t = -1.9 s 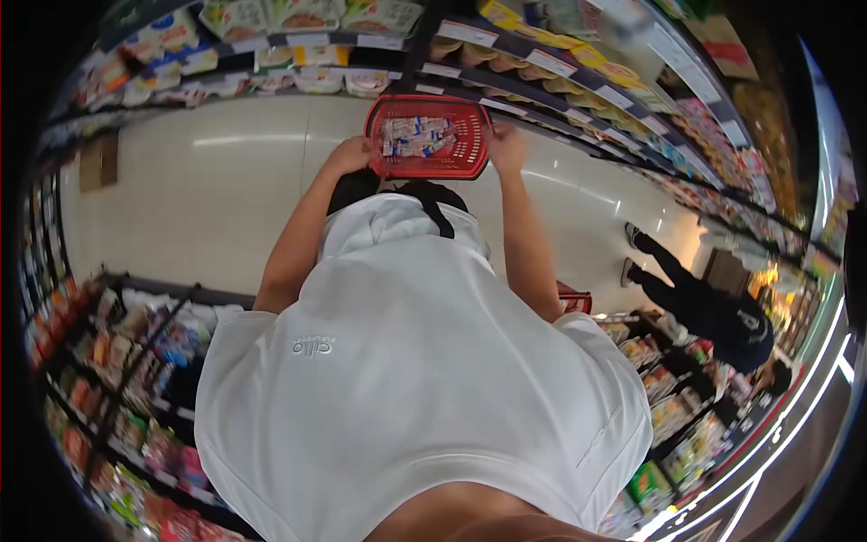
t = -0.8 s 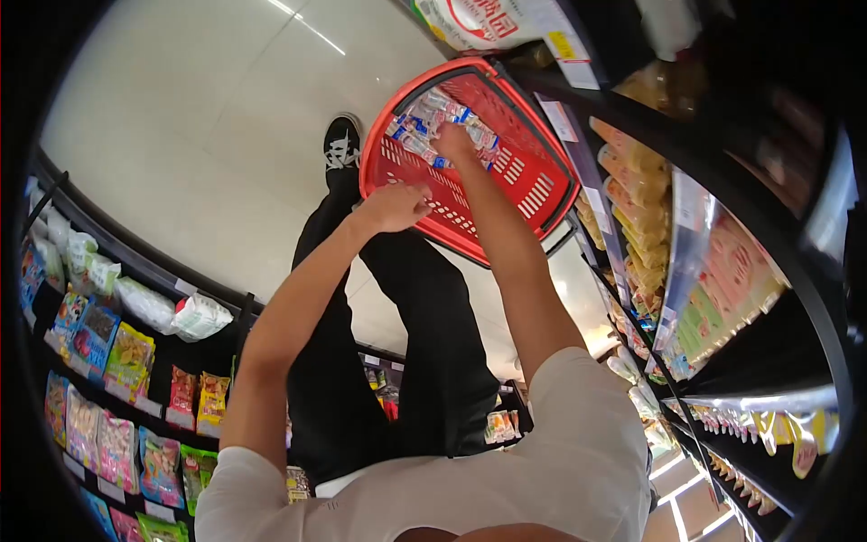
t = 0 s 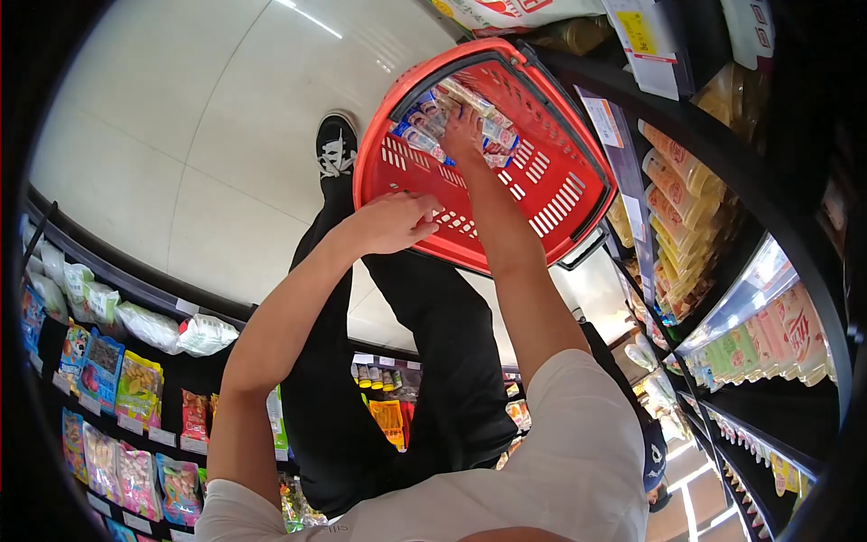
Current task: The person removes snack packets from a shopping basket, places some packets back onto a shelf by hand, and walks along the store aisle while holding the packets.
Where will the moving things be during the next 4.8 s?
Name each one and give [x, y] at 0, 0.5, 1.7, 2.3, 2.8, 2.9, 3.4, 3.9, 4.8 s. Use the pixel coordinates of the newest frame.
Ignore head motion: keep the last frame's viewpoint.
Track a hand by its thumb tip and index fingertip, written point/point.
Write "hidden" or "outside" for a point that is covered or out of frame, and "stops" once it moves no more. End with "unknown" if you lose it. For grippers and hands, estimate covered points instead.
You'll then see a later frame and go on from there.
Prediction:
bunch of blue and white snack packets: [433, 127] [429, 129] [442, 137] outside hidden hidden hidden hidden hidden
left hand: [433, 227]/[433, 212] [431, 218]/[432, 202] [427, 202]/[429, 198] outside unknown
right hand: [445, 132]/[457, 108] [432, 144]/[448, 118] [449, 166]/[462, 146] outside unknown

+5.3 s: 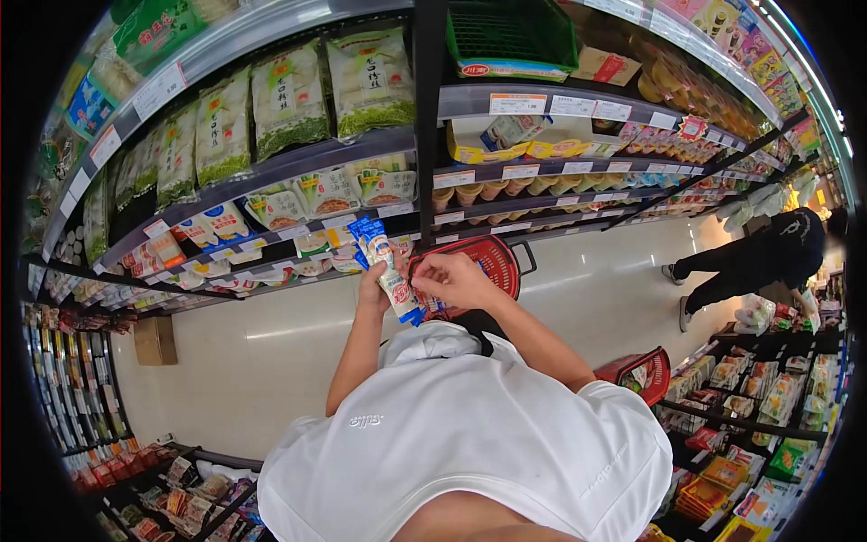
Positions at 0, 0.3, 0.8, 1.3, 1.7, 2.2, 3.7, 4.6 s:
bunch of blue and white snack packets: [387, 270] [387, 270] [395, 271] [397, 273] [396, 273] [383, 272] [469, 244] [477, 247]
left hand: [384, 262]/[392, 249] [383, 262]/[391, 248] [396, 268]/[402, 253] [397, 268]/[403, 254] [398, 270]/[404, 254] [384, 270]/[389, 254] [475, 244]/[471, 229] [481, 244]/[477, 230]
right hand: [417, 284]/[422, 279] [419, 283]/[417, 277] [548, 486]/[636, 529] [548, 481]/[597, 509] [503, 499]/[512, 469] [461, 235]/[472, 249] [521, 302]/[529, 298] [525, 305]/[527, 305]

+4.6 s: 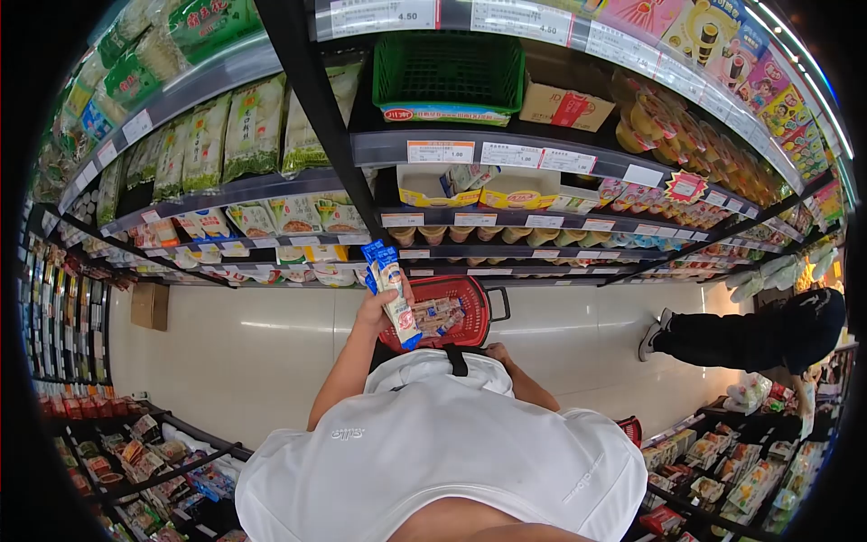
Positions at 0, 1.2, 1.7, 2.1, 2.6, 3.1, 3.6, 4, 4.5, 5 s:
bunch of blue and white snack packets: [393, 294] [390, 293] [403, 292] [397, 274] [378, 261] [396, 269] [418, 282] [397, 291] [391, 291] [392, 279]
blue and white snack packet: hidden hidden hidden hidden hidden hidden [426, 278] [438, 274] [445, 274] [452, 269]
left hand: [394, 293]/[401, 277] [393, 291]/[400, 273] [408, 292]/[414, 275] [400, 274]/[399, 253] [378, 253]/[368, 231] [404, 266]/[389, 243] [441, 293]/[428, 269] [415, 300]/[404, 277] [408, 291]/[399, 278] [413, 286]/[403, 278]
right hand: [479, 354]/[482, 354] [481, 342]/[486, 340] [472, 317]/[481, 320] [458, 299]/[468, 308] [467, 264]/[467, 250] [506, 233]/[480, 234] [489, 230]/[467, 237] [506, 213]/[489, 219] [509, 204]/[505, 209] [518, 200]/[514, 203]

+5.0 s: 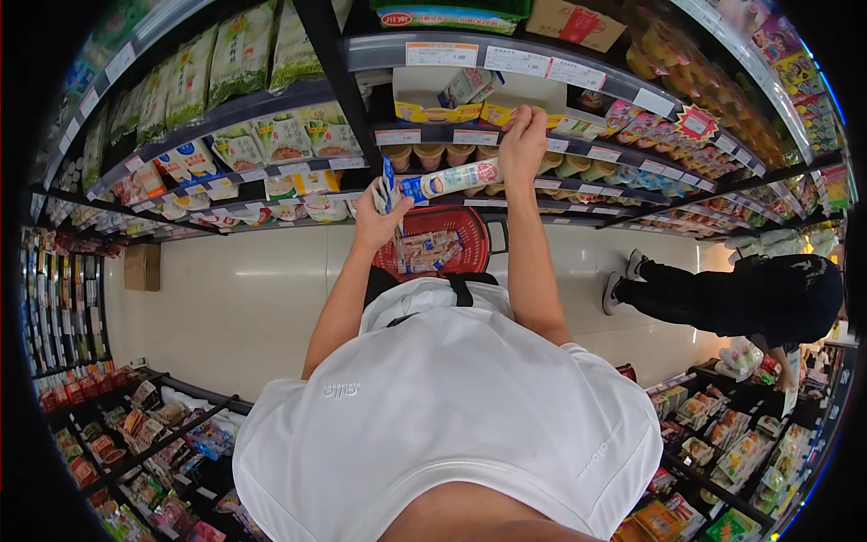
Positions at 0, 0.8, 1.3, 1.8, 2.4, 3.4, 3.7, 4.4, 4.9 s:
bunch of blue and white snack packets: [386, 192] [381, 198] [389, 196] [396, 195] [386, 211] [380, 214] [380, 214] [385, 215] [410, 244]
blue and white snack packet: [452, 179] [429, 152] [441, 155] [461, 130] [465, 95] [449, 80] stops
left hand: [409, 199]/[399, 191] [382, 182]/[374, 171] [392, 183]/[388, 169] [400, 178]/[393, 168] [389, 196]/[382, 188] [386, 203]/[378, 193] [387, 203]/[379, 194] [390, 206]/[387, 195] [415, 236]/[420, 223]
right hand: [525, 108]/[520, 113] [539, 184]/[491, 167] [511, 184]/[475, 132] [485, 158]/[472, 109] [448, 122]/[468, 79] [409, 103]/[430, 58] [411, 101]/[429, 59] [418, 125]/[424, 99] [454, 214]/[445, 212]

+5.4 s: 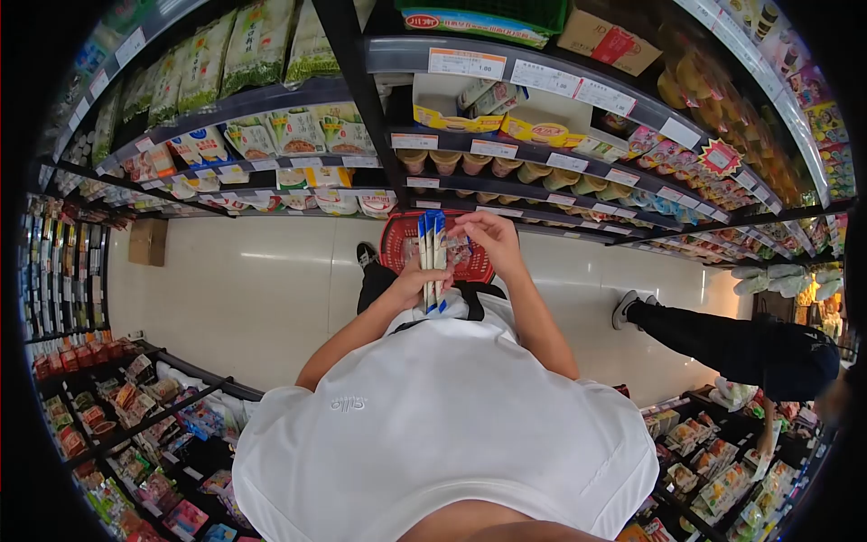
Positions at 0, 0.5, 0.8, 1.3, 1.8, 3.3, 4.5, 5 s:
bunch of blue and white snack packets: [432, 260] [455, 267] [459, 268] [456, 268] [452, 263] [476, 232] [388, 226] [358, 197]
left hand: [449, 275]/[451, 258] [463, 278]/[470, 274] [420, 282]/[427, 258] unknown
right hand: [465, 228]/[458, 220] [478, 234]/[443, 216] [477, 239]/[440, 216] [465, 227]/[435, 216] [464, 228]/[436, 213] [500, 197]/[490, 169] [391, 198]/[398, 196] [433, 197]/[438, 219]

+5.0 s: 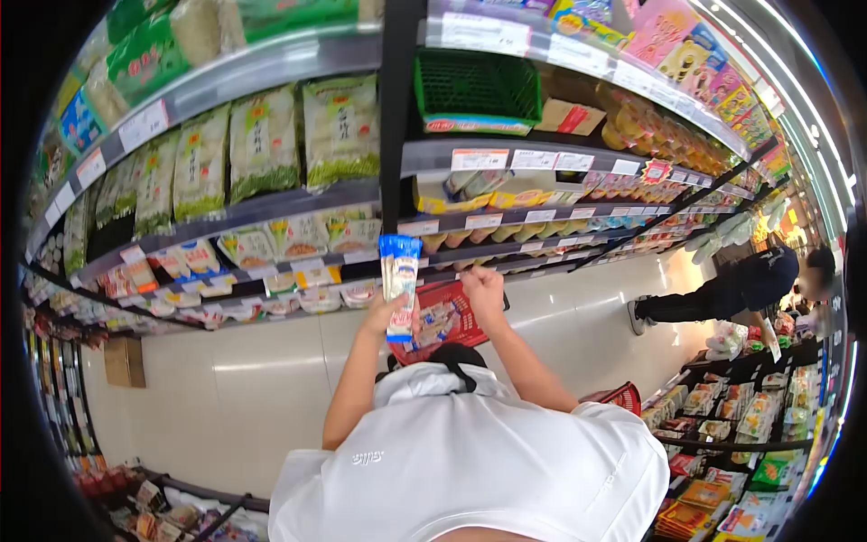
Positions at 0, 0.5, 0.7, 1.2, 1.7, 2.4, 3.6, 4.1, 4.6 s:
bunch of blue and white snack packets: [400, 287] [389, 281] [388, 281] [349, 272] [369, 274] [390, 269] [383, 277] stops
blue and white snack packet: hidden hidden hidden [367, 266] [386, 274] [449, 272] [500, 204] [479, 180] [468, 187]
left hand: [406, 295]/[412, 302] [393, 284]/[405, 289] [389, 283]/[405, 287] [367, 266]/[379, 256] [398, 274]/[388, 257] [419, 292]/[410, 276] [404, 288]/[402, 282] [404, 292]/[403, 289] [403, 292]/[401, 291]
right hand: [463, 273]/[474, 290] [436, 280]/[454, 287] [435, 287]/[437, 272] [437, 308]/[430, 297] [436, 301]/[426, 282] [492, 254]/[490, 251] [486, 235]/[497, 201] [458, 209]/[469, 189] [454, 199]/[464, 188]

